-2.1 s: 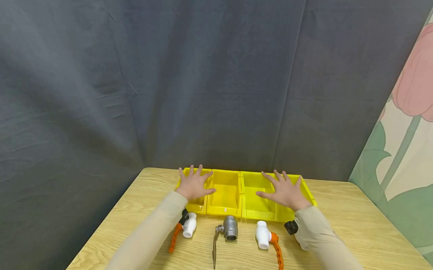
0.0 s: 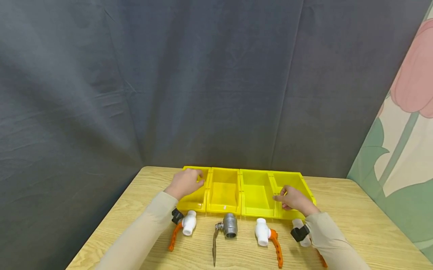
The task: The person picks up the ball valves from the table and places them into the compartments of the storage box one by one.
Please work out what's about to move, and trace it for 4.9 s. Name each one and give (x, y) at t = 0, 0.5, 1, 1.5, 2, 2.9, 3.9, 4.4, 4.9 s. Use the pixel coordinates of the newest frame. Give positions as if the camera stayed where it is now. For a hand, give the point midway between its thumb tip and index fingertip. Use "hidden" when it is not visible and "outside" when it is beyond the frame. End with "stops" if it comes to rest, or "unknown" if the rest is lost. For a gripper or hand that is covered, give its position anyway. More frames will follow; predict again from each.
white plastic ball valve with orange handle: (187, 224) (187, 224) (187, 224) (187, 224) (188, 225) (188, 226) (189, 211) (194, 187) (198, 179)
left hand: (209, 180) (203, 190) (197, 211) (198, 220) (200, 221) (202, 223) (201, 206) (205, 182) (209, 173)

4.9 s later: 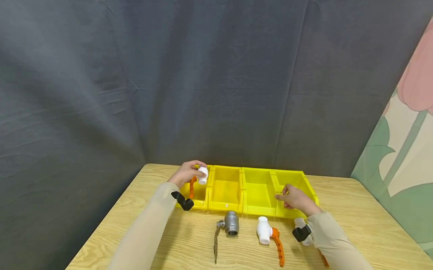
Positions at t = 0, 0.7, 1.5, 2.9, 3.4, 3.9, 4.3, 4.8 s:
white plastic ball valve with orange handle: (200, 176) (199, 178) (200, 182) stops
left hand: (211, 171) (209, 172) (210, 177) stops

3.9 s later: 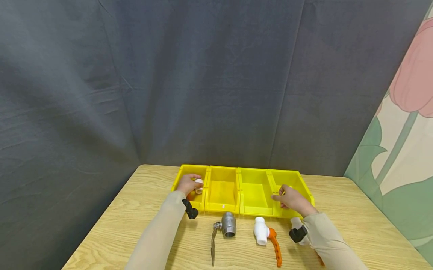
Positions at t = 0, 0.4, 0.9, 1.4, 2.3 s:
left hand: (207, 182) (206, 181) (205, 181) (204, 173) (223, 174)

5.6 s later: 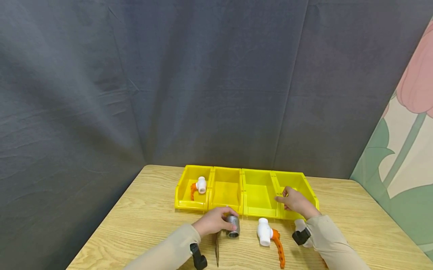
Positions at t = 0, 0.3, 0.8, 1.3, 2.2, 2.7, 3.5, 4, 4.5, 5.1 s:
steel ball valve with metal lever: (229, 227) (230, 227) (230, 227) (230, 227) (229, 228) (229, 228) (230, 215) (230, 190) (228, 178) (228, 177)
left hand: (242, 223) (243, 223) (244, 224) (246, 225) (245, 224) (245, 225) (243, 209) (243, 184) (240, 171) (239, 170)

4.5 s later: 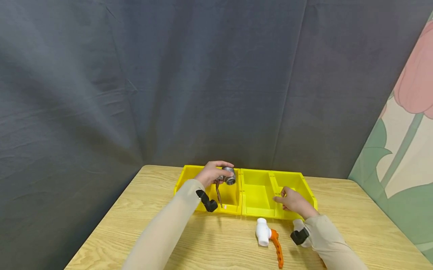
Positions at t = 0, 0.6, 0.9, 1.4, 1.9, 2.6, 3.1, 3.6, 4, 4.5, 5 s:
steel ball valve with metal lever: (227, 178) (227, 177) (227, 178) (228, 177) (228, 178) (228, 179) (229, 181) (229, 184) stops
left hand: (239, 171) (238, 170) (239, 170) (239, 169) (239, 171) (238, 172) (238, 174) (236, 176) stops

